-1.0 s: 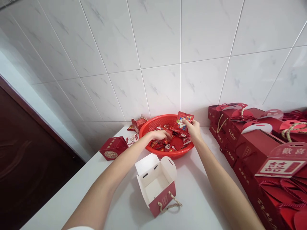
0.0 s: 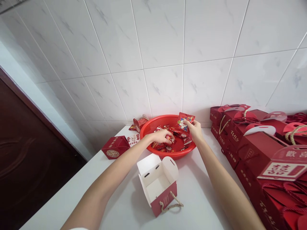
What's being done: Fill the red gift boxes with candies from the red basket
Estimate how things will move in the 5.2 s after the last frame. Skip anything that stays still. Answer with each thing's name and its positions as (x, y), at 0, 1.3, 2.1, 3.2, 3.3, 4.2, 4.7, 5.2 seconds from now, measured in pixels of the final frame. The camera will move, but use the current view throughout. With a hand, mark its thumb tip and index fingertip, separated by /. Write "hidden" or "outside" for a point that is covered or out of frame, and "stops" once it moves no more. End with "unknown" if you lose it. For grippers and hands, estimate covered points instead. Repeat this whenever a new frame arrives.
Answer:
red gift box with tan rope handles: (159, 186) (162, 192) (158, 195) (156, 199) (155, 199) (145, 187) (140, 196) (140, 218)
red snack packet with cartoon print: (185, 121) (152, 186) (147, 197) hidden hidden hidden hidden hidden
left hand: (171, 144)/(174, 142) (140, 187)/(145, 173) (135, 187)/(142, 172) (147, 204)/(154, 174) (147, 209)/(159, 178) (140, 193)/(143, 168) (122, 171)/(139, 149) outside/(161, 163)
right hand: (182, 119)/(184, 122) (150, 179)/(151, 178) (158, 191)/(154, 188) (159, 213)/(159, 196) (157, 217)/(160, 199) (158, 196)/(162, 191) (153, 162)/(158, 156) (155, 163)/(157, 169)

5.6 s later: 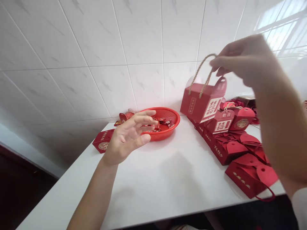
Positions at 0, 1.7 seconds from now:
red gift box with tan rope handles: (202, 101) (250, 132)
dark red gift box with round gold emblem: (103, 141) (120, 139)
left hand: (151, 136)/(155, 122) (122, 133)/(121, 129)
right hand: (215, 65)/(214, 71) (167, 129)/(167, 127)

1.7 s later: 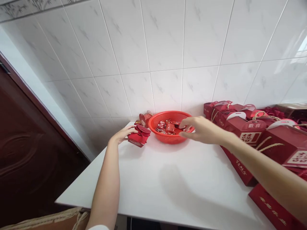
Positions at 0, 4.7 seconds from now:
dark red gift box with round gold emblem: (139, 135) (168, 163)
left hand: (140, 131)/(140, 127) (101, 121)/(103, 122)
right hand: (181, 132)/(181, 131) (173, 127)/(174, 126)

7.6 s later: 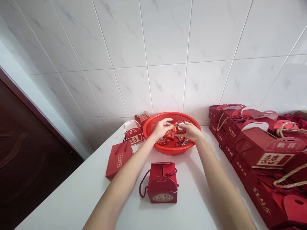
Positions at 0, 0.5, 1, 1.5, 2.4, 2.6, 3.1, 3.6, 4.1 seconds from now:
handful of red wrapped candies: (180, 127) (189, 123) (190, 124) (190, 123) (187, 123) (187, 122) (181, 124) stops
left hand: (173, 127)/(173, 121) (171, 130)/(174, 127) (171, 127)/(172, 125) (165, 125)/(165, 126) (170, 140)/(168, 135) (171, 136)/(170, 133) (173, 124)/(172, 123) (165, 125)/(165, 123) (170, 136)/(169, 137)
right hand: (177, 125)/(179, 123) (188, 119)/(190, 119) (189, 119)/(192, 119) (188, 120)/(191, 119) (184, 119)/(190, 122) (184, 118)/(189, 120) (180, 118)/(184, 120) stops

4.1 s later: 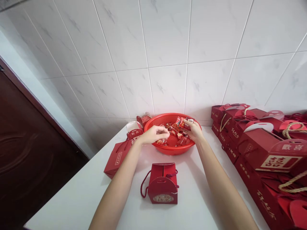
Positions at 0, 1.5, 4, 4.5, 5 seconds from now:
dark red gift box with round gold emblem: (163, 184) (175, 174) (171, 176) stops
handful of red wrapped candies: (184, 124) (162, 163) (162, 176) (162, 176) hidden
left hand: (170, 137)/(169, 138) (159, 170)/(160, 164) (153, 177)/(161, 168) (156, 184)/(168, 155) (161, 171)/(168, 158)
right hand: (180, 119)/(184, 120) (155, 159)/(165, 160) (171, 178)/(168, 162) (179, 175)/(176, 157) (175, 193)/(178, 192)

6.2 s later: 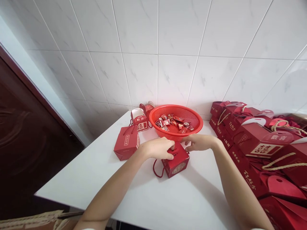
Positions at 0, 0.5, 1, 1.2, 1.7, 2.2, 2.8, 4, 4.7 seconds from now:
dark red gift box with round gold emblem: (175, 160) (176, 161) (179, 160) (182, 159) (199, 152) (284, 157) (289, 160) (293, 163) (293, 163)
red gift box with petal-fold lid: (283, 214) (283, 214) (283, 214) (283, 214) (283, 214) (283, 214) (283, 214) outside outside
left hand: (171, 158)/(168, 154) (174, 161)/(173, 148) (189, 147)/(189, 128) (196, 145)/(194, 117) (197, 145)/(198, 118) (202, 146)/(204, 134) (207, 161)/(210, 157) (213, 181)/(215, 181) (183, 150)/(190, 147)
right hand: (187, 151)/(181, 150) (184, 141)/(189, 139) (181, 145)/(183, 144) (182, 144)/(178, 137) (208, 126)/(205, 124) outside (272, 136)/(274, 133) (290, 201)/outside (256, 177)/(262, 167)

